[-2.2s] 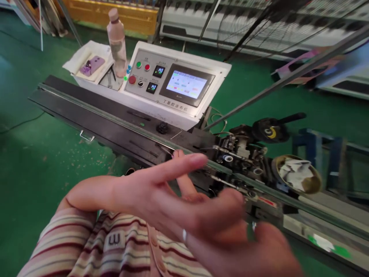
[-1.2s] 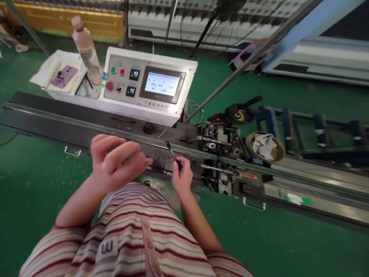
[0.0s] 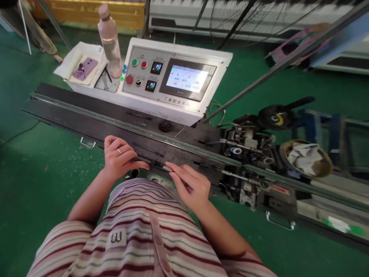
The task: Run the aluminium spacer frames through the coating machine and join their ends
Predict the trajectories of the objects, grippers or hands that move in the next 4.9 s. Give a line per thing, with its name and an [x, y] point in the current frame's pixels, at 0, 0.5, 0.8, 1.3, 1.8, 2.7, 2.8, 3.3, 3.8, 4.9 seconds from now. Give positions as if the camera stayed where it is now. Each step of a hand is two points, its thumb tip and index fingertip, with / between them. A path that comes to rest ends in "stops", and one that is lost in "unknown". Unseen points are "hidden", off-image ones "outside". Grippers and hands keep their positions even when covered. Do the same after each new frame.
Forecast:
small metal scraper with black tip: [166, 168] [160, 173] [163, 170] [152, 178] [150, 179] [141, 160] [141, 161] [149, 154] [152, 158] [163, 150]
left hand: [151, 164]/[135, 159] [150, 169]/[135, 160] [147, 173]/[134, 159] [140, 182]/[135, 164] [131, 185]/[133, 165] [122, 179]/[138, 133] [117, 181]/[139, 136] [122, 199]/[141, 146] [122, 201]/[139, 147] unknown
right hand: [172, 173]/[165, 164] [172, 173]/[163, 168] [168, 174]/[161, 172] [160, 179]/[157, 183] [151, 180]/[149, 184] [144, 163]/[147, 169] [143, 163]/[146, 171] [152, 157]/[154, 164] [154, 159]/[155, 169] [167, 153]/[158, 157]

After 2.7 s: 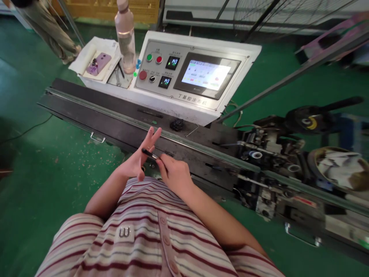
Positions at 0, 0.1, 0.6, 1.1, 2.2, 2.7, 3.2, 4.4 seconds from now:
small metal scraper with black tip: [154, 157] [153, 158] [163, 151] [167, 155] [178, 147] [161, 155] [209, 142] [188, 139]
left hand: [137, 174]/[153, 128] [132, 176]/[154, 131] [136, 194]/[156, 141] [136, 196]/[154, 143] unknown
right hand: [157, 160]/[159, 167] [156, 160]/[159, 168] [166, 154]/[167, 162] [169, 156]/[169, 166] [183, 150]/[172, 154] [166, 162]/[163, 153] [194, 148]/[180, 147] [187, 145]/[184, 141]

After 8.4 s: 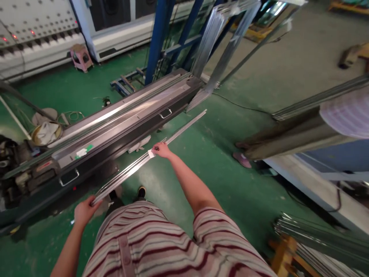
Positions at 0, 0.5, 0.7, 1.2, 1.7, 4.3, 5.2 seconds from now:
rectangular aluminium spacer frame: [151, 156] [120, 168] [116, 176] [118, 167] [152, 145] [161, 119] [100, 120]
rectangular aluminium spacer frame: [149, 155] [132, 167] [131, 169] [131, 164] [155, 144] [160, 152] [155, 149]
small white paper label: [152, 153] [92, 159] [81, 150] [80, 143] stops
left hand: [100, 201]/[96, 202] [75, 215]/[72, 217] [71, 217]/[70, 218] [80, 197]/[79, 199] [102, 175]/[102, 180] [138, 143]/[138, 141] unknown
right hand: [152, 149]/[153, 150] [84, 159]/[88, 157] [73, 152]/[76, 150] [90, 144]/[94, 133] [168, 131]/[166, 135] [150, 186]/[156, 190] [82, 145]/[91, 140]

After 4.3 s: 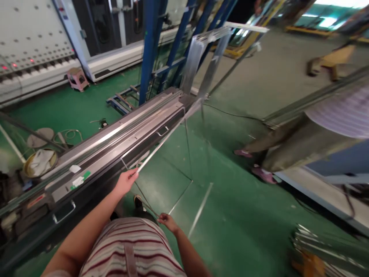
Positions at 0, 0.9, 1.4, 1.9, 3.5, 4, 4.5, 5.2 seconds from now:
rectangular aluminium spacer frame: [161, 146] [98, 149] [108, 139] [124, 126] [6, 202] [66, 169] [31, 200] outside
right hand: [155, 217]/[162, 221] [79, 178]/[88, 170] [100, 149]/[105, 144] [134, 125]/[140, 122] [45, 186]/[60, 180] [83, 140]/[95, 135] [61, 163]/[58, 166] outside

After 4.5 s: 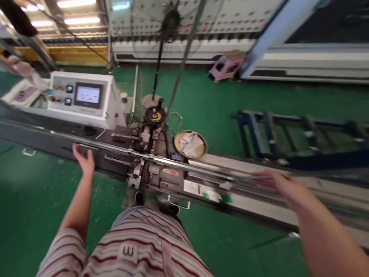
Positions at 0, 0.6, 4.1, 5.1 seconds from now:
rectangular aluminium spacer frame: [173, 162] [111, 154] [255, 205] outside
right hand: [263, 174]/[255, 174] [172, 159]/[169, 162] outside/[343, 199] unknown

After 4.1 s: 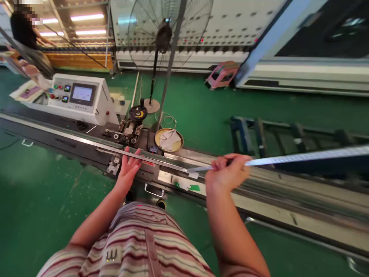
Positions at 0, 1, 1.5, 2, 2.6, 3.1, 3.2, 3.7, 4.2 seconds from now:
rectangular aluminium spacer frame: [173, 165] outside [350, 202] [237, 175] [160, 152] [129, 147] [120, 144] [89, 135] [58, 129]
left hand: [137, 164]/[125, 148] [218, 150]/[194, 129] [210, 150]/[204, 131] [143, 135]/[140, 122] [90, 124]/[85, 113] [58, 116]/[53, 108] unknown

